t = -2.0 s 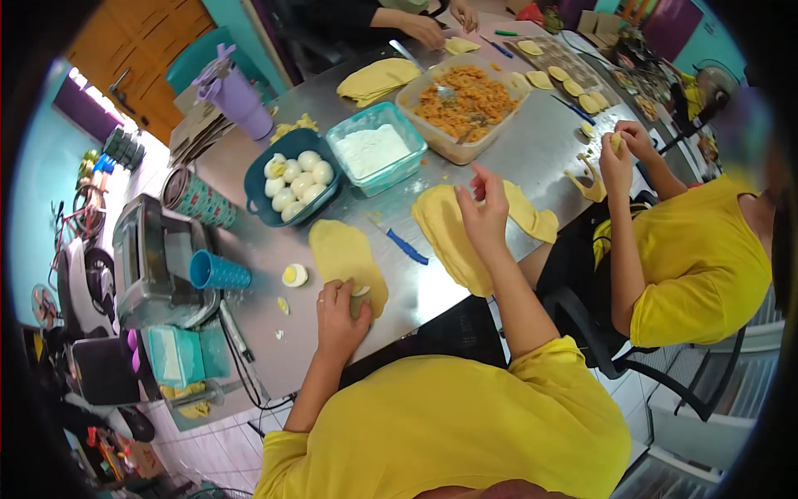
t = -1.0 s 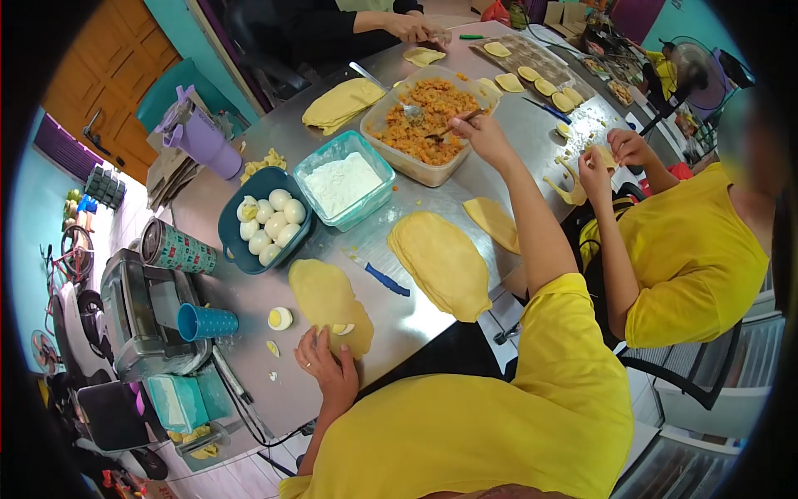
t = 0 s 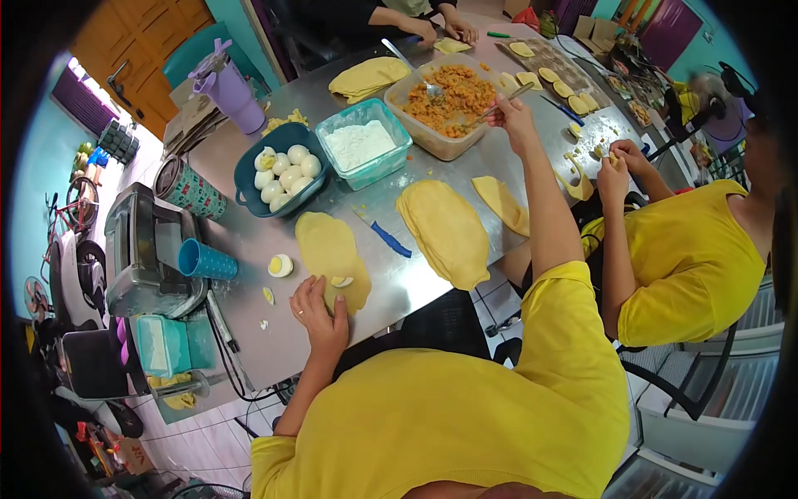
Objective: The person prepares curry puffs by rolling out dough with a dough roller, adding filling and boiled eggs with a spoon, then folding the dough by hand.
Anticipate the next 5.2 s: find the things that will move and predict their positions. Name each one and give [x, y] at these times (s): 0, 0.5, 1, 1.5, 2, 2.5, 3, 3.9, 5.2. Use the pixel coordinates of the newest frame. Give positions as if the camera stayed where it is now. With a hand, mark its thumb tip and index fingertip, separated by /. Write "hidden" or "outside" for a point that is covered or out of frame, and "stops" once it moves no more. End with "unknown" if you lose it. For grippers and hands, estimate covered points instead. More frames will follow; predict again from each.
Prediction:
metal spoon: [494, 109] [456, 134] [360, 229] [361, 234] [451, 126] [447, 144] stops
yellow dough sheet (curry puff wrapper): [332, 259] [332, 259] [332, 259] [332, 259] [332, 259] [332, 261] [333, 258] [333, 257] [344, 280]
scoop of orange filling: hidden [410, 156] [337, 269] [339, 270] [340, 274] [337, 271] [337, 268] [337, 268] hidden
left hand: [339, 299]/[323, 279] [322, 281]/[307, 265] [350, 271]/[340, 253] [348, 273]/[342, 264] [345, 290]/[334, 267] [334, 274]/[332, 266] [320, 271]/[323, 266] [322, 274]/[320, 271] [350, 290]/[319, 265]
right hand: [498, 93]/[491, 104] [475, 114]/[463, 118] [356, 217]/[352, 207] [359, 221]/[355, 212] [452, 126]/[457, 125] [378, 253]/[376, 248] [350, 244]/[351, 243] [299, 227]/[304, 222] [362, 281]/[356, 260]

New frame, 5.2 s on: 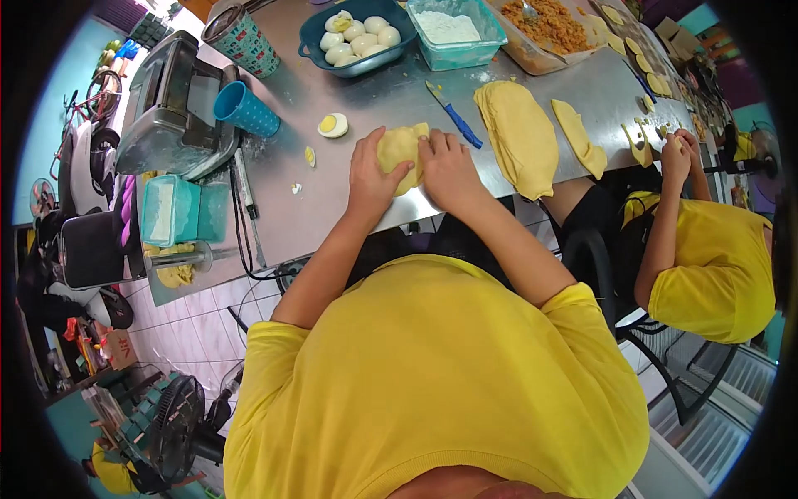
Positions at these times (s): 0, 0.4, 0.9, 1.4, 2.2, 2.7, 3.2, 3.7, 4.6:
blue-handled knife: [455, 116] [455, 116] [455, 116] [455, 116] [455, 116] [455, 116] [454, 109] [391, 174] [436, 164]
left hand: [410, 165]/[382, 129] [389, 158]/[373, 132] [368, 161]/[361, 138] [371, 164]/[377, 136] [370, 187]/[381, 170] [364, 184]/[369, 162] [378, 176]/[376, 158] [368, 169]/[367, 158] [411, 196]/[415, 159]
right hand: [425, 159]/[424, 135] [431, 179]/[426, 156] [390, 187]/[382, 167] [434, 145]/[425, 128] [412, 200]/[402, 180] [383, 190]/[378, 169] [459, 125]/[456, 112] [380, 164]/[384, 153] [440, 170]/[425, 165]

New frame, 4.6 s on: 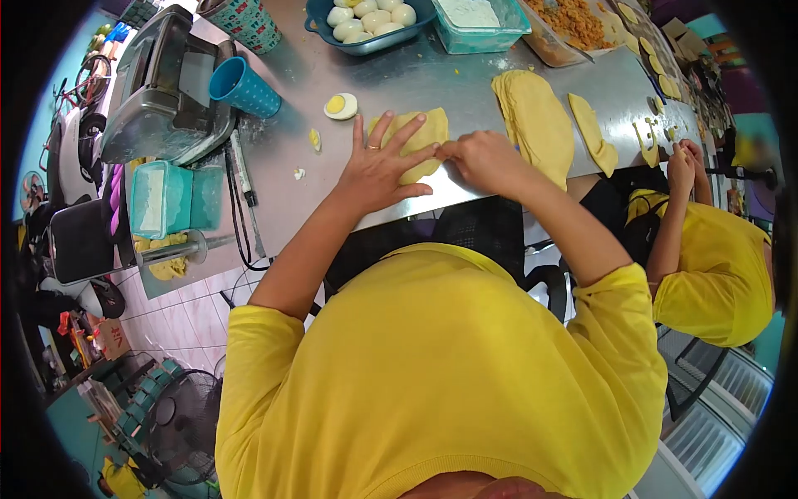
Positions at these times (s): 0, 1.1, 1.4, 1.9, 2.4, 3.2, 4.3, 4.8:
blue-handled knife: [451, 152] [452, 92] [459, 95] stops
yellow dough sheet (curry puff wrapper): [414, 142] [427, 140] [422, 144] [417, 155] [425, 126] [445, 138] [643, 80] [635, 67]
dough trimmings: hidden hidden hidden hidden hidden [426, 171] [409, 162] [393, 149]
left hand: [425, 185]/[431, 147] [431, 173]/[424, 125] [426, 155]/[391, 105] [425, 155]/[379, 104] [427, 139]/[382, 96] [427, 97]/[437, 112] [421, 174]/[413, 141] [404, 160]/[394, 135]
right hand: [456, 160]/[441, 153] [436, 103]/[427, 87] [445, 137]/[436, 118] [395, 121]/[405, 110] [430, 129]/[426, 91] [445, 135]/[432, 96] [652, 77]/[649, 75] [634, 81]/[636, 83]

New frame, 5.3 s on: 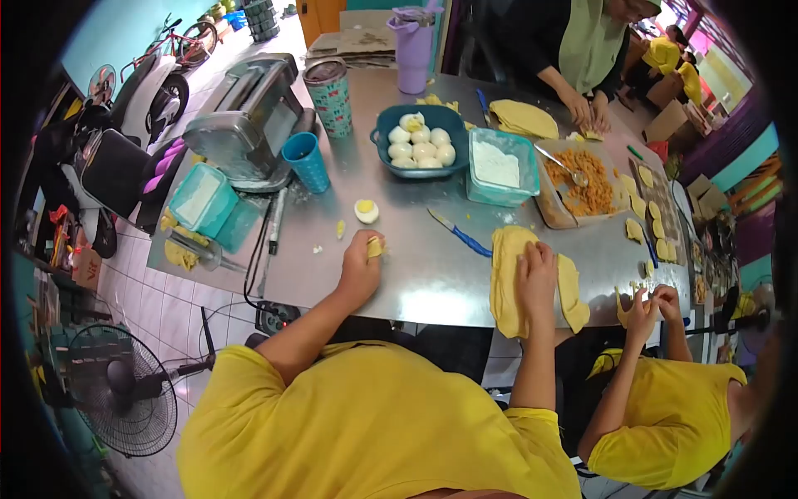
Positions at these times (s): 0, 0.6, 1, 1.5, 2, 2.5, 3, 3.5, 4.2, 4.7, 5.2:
dough trimmings: [374, 247] [270, 285] [177, 298] hidden hidden hidden hidden hidden hidden hidden hidden
yellow dough sheet: [512, 278] [521, 281] [524, 277] [517, 280] [517, 280] [522, 286] [517, 289] [517, 293] [512, 288] [510, 288] [515, 305]
left hand: [378, 248]/[378, 236] [267, 267]/[268, 254] [167, 292]/[162, 284] [191, 243]/[179, 231] [140, 257]/[138, 255] [516, 269]/[532, 257] [534, 243]/[534, 236] [537, 244]/[534, 240] [537, 237]/[531, 236] [536, 230]/[531, 229] [506, 313]/[524, 285]
right hand: [523, 258]/[530, 245] [537, 239]/[536, 236] [535, 233]/[537, 230] [532, 245]/[538, 244] [540, 252]/[541, 254] [541, 248]/[539, 249] [542, 250]/[539, 247] [538, 255]/[543, 256] [538, 258]/[543, 258] [530, 257]/[535, 254] [532, 297]/[533, 291]

